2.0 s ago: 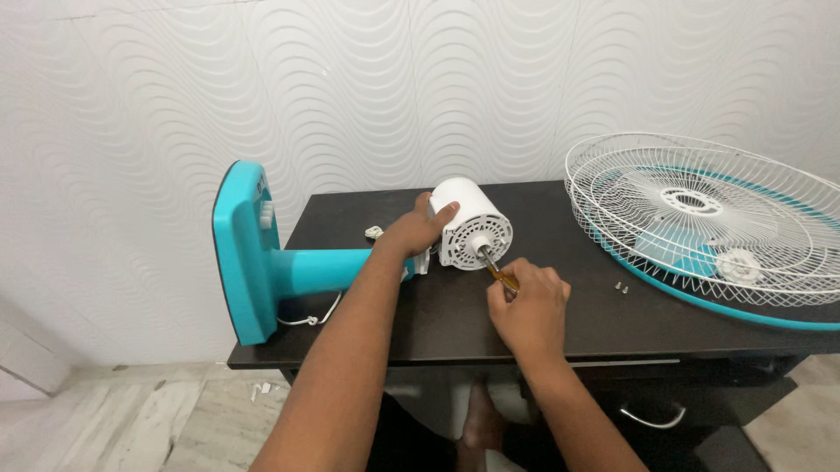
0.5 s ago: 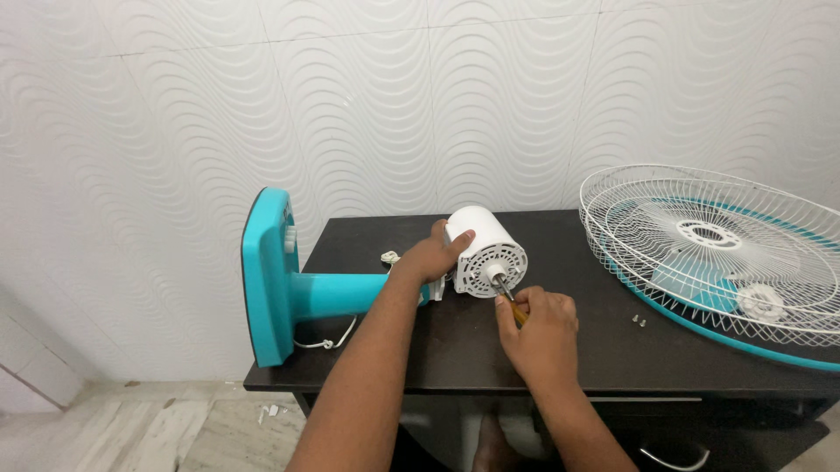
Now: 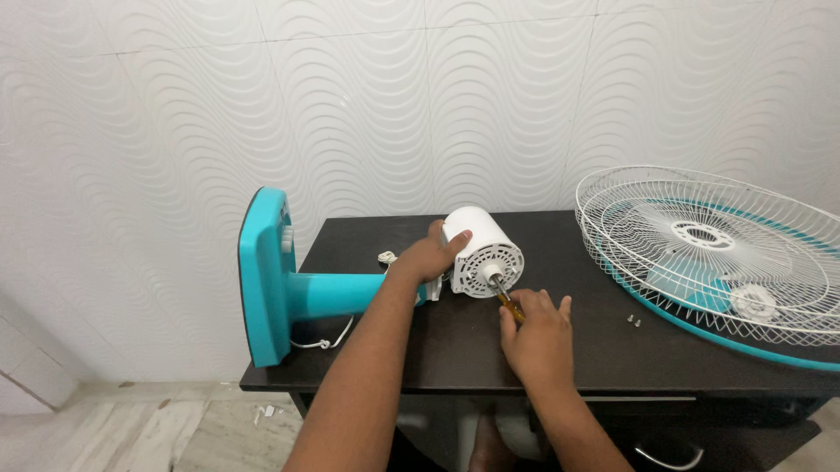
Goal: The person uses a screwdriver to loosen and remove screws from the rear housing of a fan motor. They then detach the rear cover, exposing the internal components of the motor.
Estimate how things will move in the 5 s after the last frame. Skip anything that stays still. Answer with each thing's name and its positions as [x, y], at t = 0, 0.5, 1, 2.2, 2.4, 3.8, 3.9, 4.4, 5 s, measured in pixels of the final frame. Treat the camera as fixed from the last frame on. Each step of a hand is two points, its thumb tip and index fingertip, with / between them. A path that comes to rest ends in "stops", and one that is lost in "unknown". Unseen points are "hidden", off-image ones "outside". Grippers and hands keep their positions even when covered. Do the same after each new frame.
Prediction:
yellow-handled screwdriver: [511, 305] [511, 304] [510, 304] [511, 304] [514, 304] [499, 320] [508, 310] stops
right hand: [503, 307]/[514, 298] [506, 306]/[513, 293] [509, 310]/[517, 302] [504, 308]/[520, 300] [503, 303]/[517, 307] [497, 323]/[506, 322] [506, 313]/[515, 312] [510, 308]/[511, 312] [513, 307]/[513, 309]

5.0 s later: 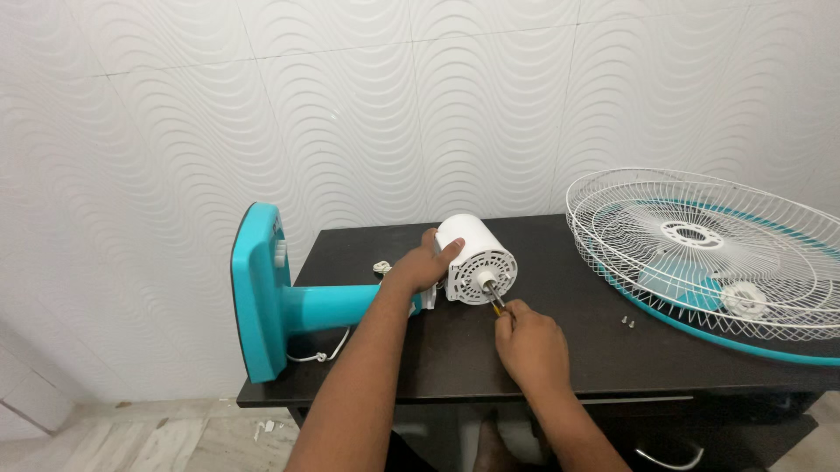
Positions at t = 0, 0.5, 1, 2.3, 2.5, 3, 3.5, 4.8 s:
right hand: [506, 314]/[506, 315] [508, 311]/[506, 312] [505, 317]/[509, 313] [504, 312]/[507, 311] [501, 320]/[505, 310] [507, 315]/[506, 304] [510, 325]/[508, 304] [473, 299]/[492, 305]

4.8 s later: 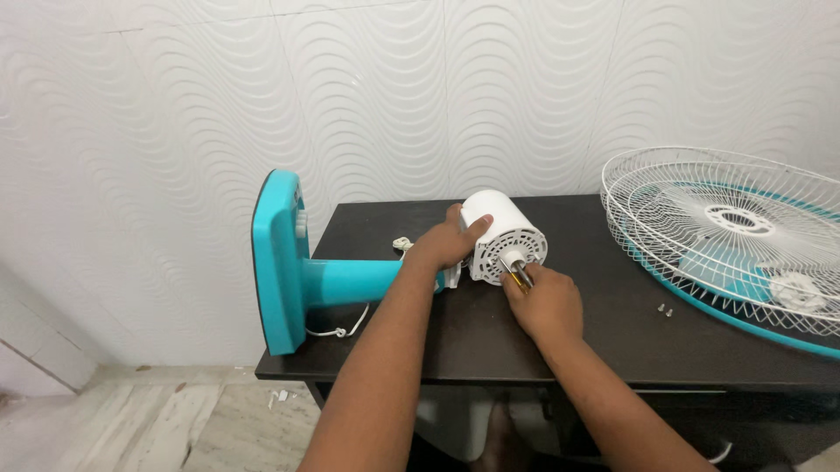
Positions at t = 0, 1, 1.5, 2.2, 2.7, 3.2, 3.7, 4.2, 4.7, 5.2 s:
right hand: [503, 274]/[522, 281] [511, 268]/[521, 274] [510, 268]/[521, 269] [512, 265]/[522, 270] [513, 266]/[524, 266] [514, 265]/[522, 267] [511, 267]/[526, 266] [519, 272]/[523, 265] [507, 266]/[529, 257] [508, 265]/[532, 256]

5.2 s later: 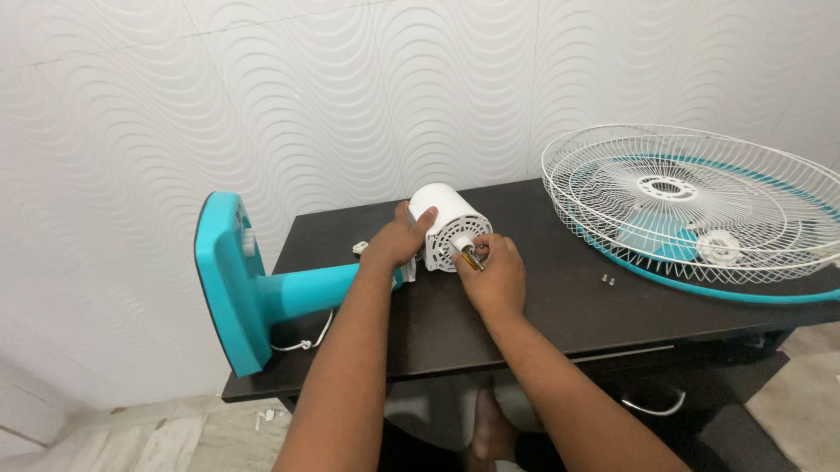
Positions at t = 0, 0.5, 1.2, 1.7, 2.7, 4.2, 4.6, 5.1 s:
yellow-handled screwdriver: [471, 261] [470, 262] [468, 261] [470, 260] [467, 284] stops
left hand: [434, 211]/[401, 204] [453, 253]/[410, 200] stops
right hand: [455, 259]/[477, 248] [455, 259]/[479, 246] [440, 256]/[477, 245] [448, 256]/[478, 246] [481, 257]/[476, 285] [470, 262]/[477, 272] [484, 254]/[474, 281] [468, 260]/[482, 277]

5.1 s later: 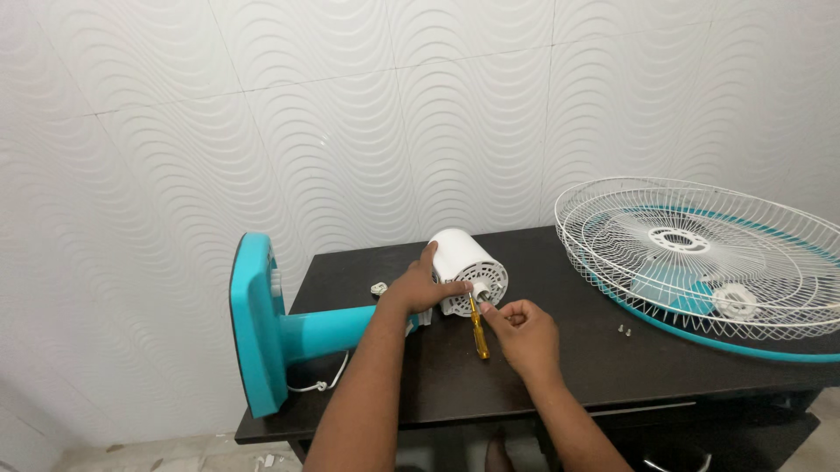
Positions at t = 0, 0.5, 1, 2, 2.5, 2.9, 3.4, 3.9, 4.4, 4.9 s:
right hand: [486, 306]/[499, 323] [501, 299]/[491, 326] [479, 306]/[496, 327] [492, 308]/[493, 328] [496, 308]/[494, 326] [490, 318]/[496, 331] [512, 342]/[515, 329] [570, 403]/[563, 388] [629, 402]/[654, 375] [614, 397]/[646, 368]

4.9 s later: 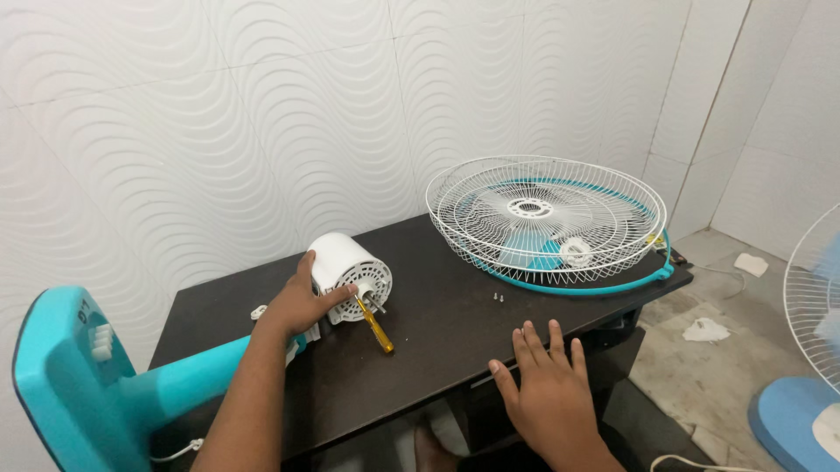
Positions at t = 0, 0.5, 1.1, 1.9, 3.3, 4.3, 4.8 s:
right hand: [495, 363]/[518, 329] [484, 342]/[511, 314] [485, 351]/[513, 315] [486, 342]/[495, 311] [471, 335]/[486, 308] [471, 328]/[486, 304] [474, 321]/[488, 300]

